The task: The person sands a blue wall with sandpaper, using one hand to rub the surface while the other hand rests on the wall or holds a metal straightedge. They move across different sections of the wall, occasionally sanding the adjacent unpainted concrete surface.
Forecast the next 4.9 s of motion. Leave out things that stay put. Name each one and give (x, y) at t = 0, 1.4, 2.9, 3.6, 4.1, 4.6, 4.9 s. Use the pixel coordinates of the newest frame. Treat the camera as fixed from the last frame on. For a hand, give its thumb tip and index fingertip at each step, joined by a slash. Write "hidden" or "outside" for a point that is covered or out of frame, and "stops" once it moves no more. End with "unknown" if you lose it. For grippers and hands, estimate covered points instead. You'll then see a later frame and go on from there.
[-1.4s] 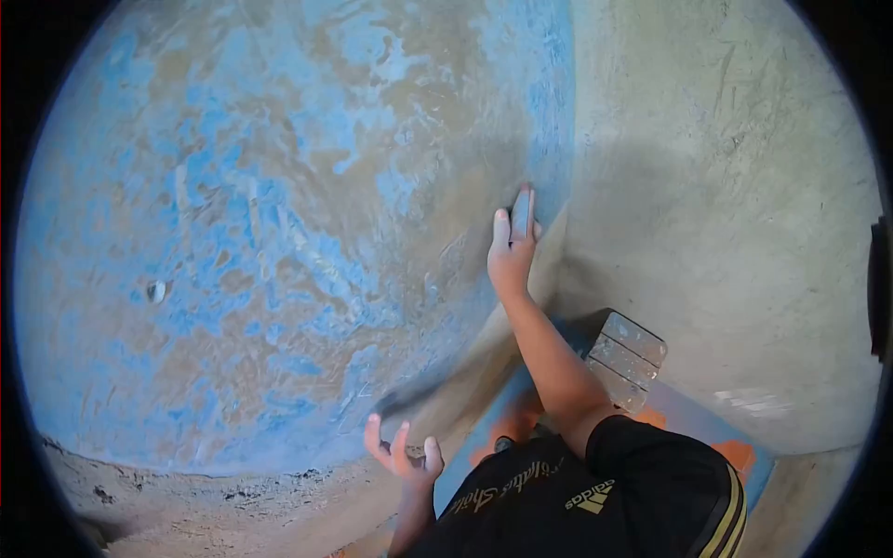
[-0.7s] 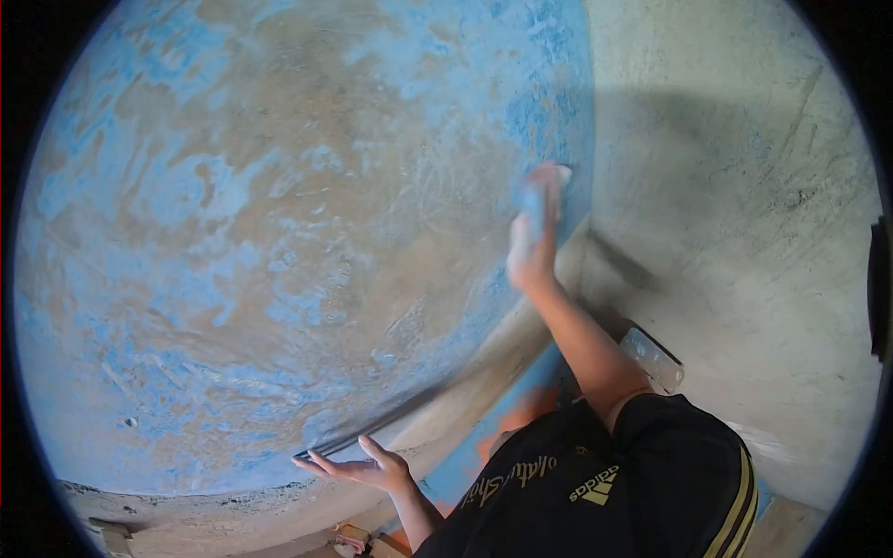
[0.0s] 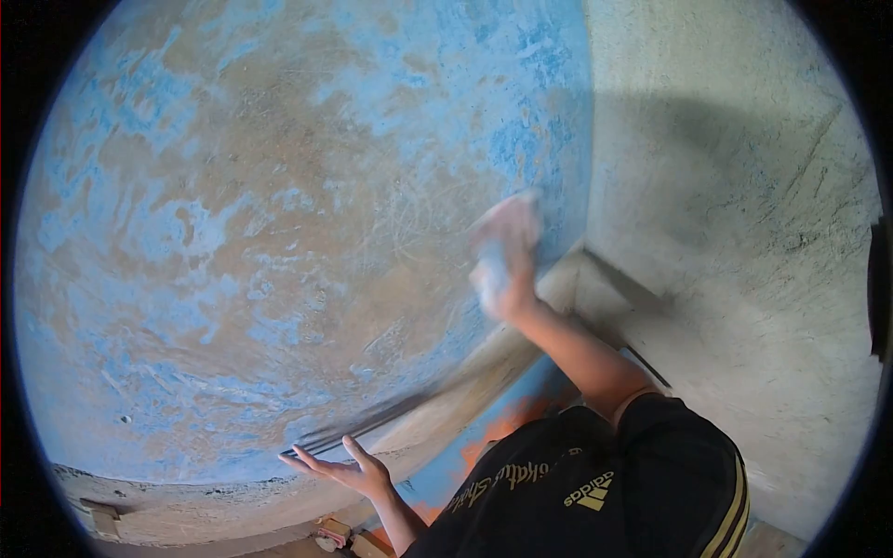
hand sanding block with blue-dusted handle: (502, 237) (351, 360) (512, 274) (491, 284) (506, 293) (511, 299) (494, 321)
right hand: (476, 265)/(472, 227) (349, 368)/(336, 334) (486, 285)/(505, 255) (484, 306)/(476, 273) (495, 311)/(491, 282) (489, 306)/(504, 277) (474, 321)/(499, 295)

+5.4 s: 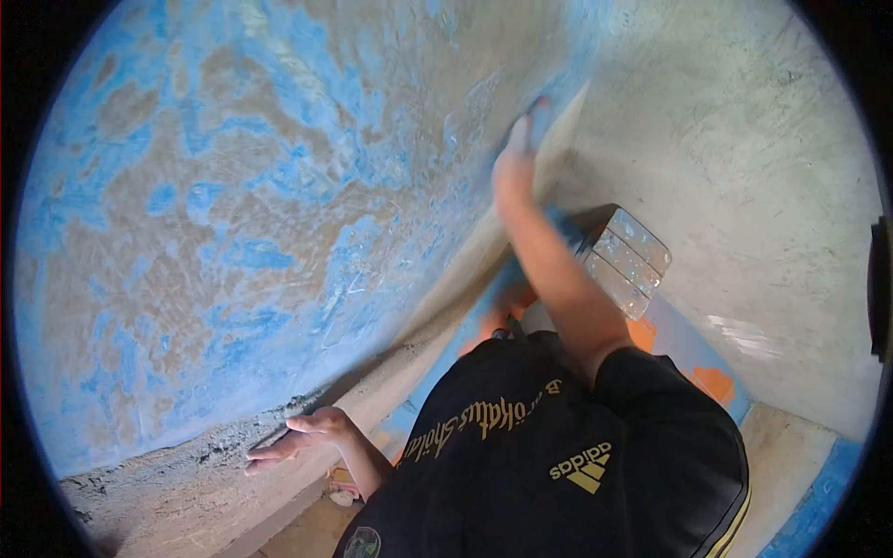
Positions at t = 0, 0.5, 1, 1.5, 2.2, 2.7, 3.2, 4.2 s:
hand sanding block with blue-dusted handle: (533, 123) (506, 151) (577, 82) (576, 74) outside hidden hidden hidden
left hand: (283, 421)/(244, 454) (285, 423)/(244, 449) (281, 423)/(247, 454) (342, 340)/(285, 386) (294, 327)/(201, 388) unknown
right hand: (527, 124)/(540, 112) (514, 130)/(517, 119) (568, 73)/(562, 81) (562, 73)/(573, 62) outside unknown

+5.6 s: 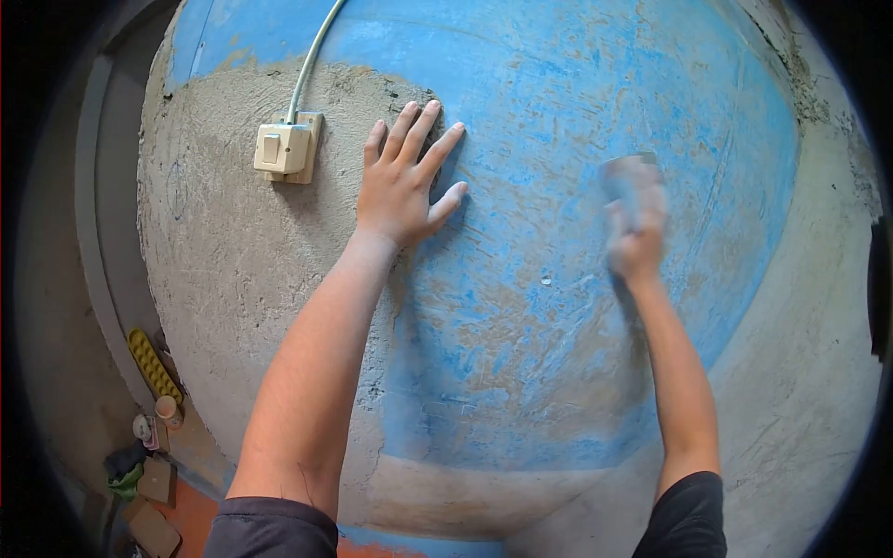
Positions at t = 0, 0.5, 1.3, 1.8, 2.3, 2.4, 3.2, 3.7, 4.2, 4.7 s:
hand sanding block with blue-dusted handle: (628, 188) (656, 268) (605, 184) (594, 174) (541, 123) (583, 87) (513, 92) (501, 107) (490, 126) (489, 141)
right hand: (613, 209)/(622, 173) (621, 279)/(636, 248) (602, 201)/(595, 183) (597, 189)/(580, 175) (543, 141)/(517, 119) (571, 105)/(558, 68) (518, 108)/(477, 78) (502, 132)/(466, 111) (499, 152)/(454, 124) (491, 160)/(456, 136)

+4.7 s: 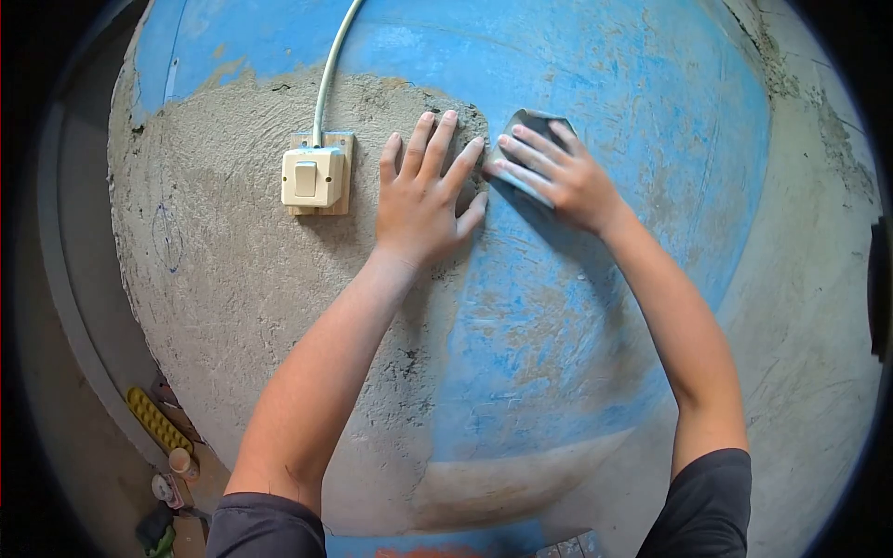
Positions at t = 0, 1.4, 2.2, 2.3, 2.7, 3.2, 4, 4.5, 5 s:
hand sanding block with blue-dusted handle: (530, 155) (546, 134) (571, 431) (594, 415) (568, 411) (578, 410) (556, 419) (534, 424) (532, 430)
left hand: (478, 195)/(479, 142) (477, 193)/(482, 141) (482, 408)/(464, 378) (490, 441)/(472, 415) (533, 453)/(509, 434) (526, 470)/(499, 461) (411, 449)/(369, 454) (375, 424)/(333, 409) (378, 421)/(335, 409)
right hand: (530, 172)/(500, 151) (538, 164)/(521, 135) (552, 427)/(576, 414) (580, 408)/(603, 400) (548, 421)/(556, 399) (563, 418)/(582, 398) (539, 419)/(563, 411) (520, 419)/(522, 427) (535, 425)/(541, 429)

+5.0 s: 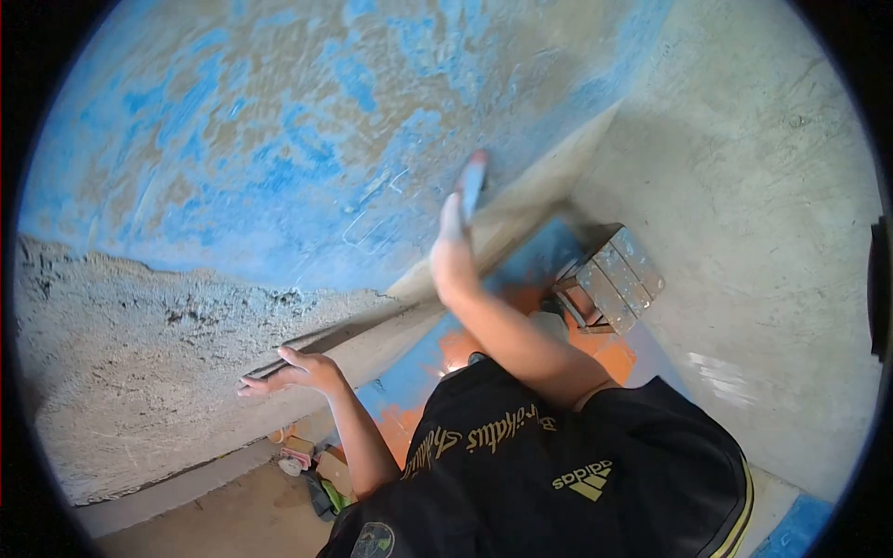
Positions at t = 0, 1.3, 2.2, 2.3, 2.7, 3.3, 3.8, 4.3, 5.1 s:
hand sanding block with blue-dusted handle: (474, 183) (596, 92) (599, 98) (546, 139) (570, 111) (470, 147) (578, 105) (614, 86) (595, 55)
left hand: (277, 343)/(239, 373) (421, 199)/(353, 227) (410, 224)/(347, 255) (401, 226)/(335, 260) (270, 330)/(225, 366) (258, 343)/(211, 362) (257, 339)/(213, 364) (269, 333)/(226, 352) (435, 178)/(360, 195)
right hand: (471, 180)/(489, 168) (591, 90)/(588, 89) (575, 104)/(590, 80) (528, 162)/(529, 129) (547, 121)/(565, 102) (471, 146)/(478, 106) (543, 113)/(543, 105) (599, 83)/(610, 75) (598, 57)/(594, 48)

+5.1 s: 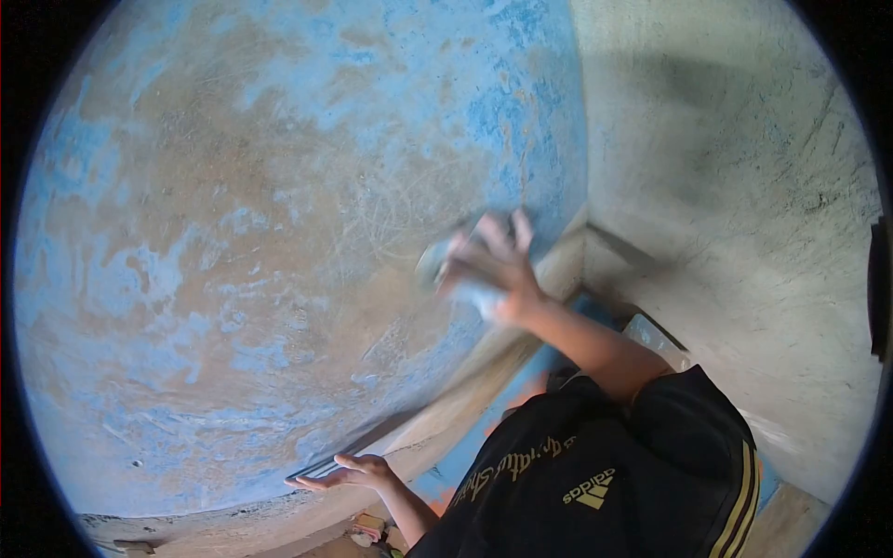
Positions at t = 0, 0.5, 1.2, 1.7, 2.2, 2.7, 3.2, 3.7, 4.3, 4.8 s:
hand sanding block with blue-dusted handle: (463, 265) (523, 201) (467, 246) (533, 128) (551, 114) (478, 191) (568, 166) (433, 310) (298, 457) (223, 483)
left hand: (337, 455)/(296, 475) (333, 454)/(296, 471) (333, 447)/(296, 468) (333, 449)/(298, 470) (337, 444)/(301, 465) (338, 440)/(303, 462) (336, 443)/(303, 466) (314, 497)/(283, 515) (298, 526)/(275, 537) (303, 526)/(281, 526)
right hand: (469, 265)/(462, 252) (498, 230)/(492, 198) (504, 219)/(485, 200) (525, 153)/(508, 122) (516, 161)/(507, 139) (496, 184)/(484, 144) (545, 195)/(548, 169) (408, 337)/(421, 292) (302, 471)/(287, 435) (233, 477)/(201, 477)

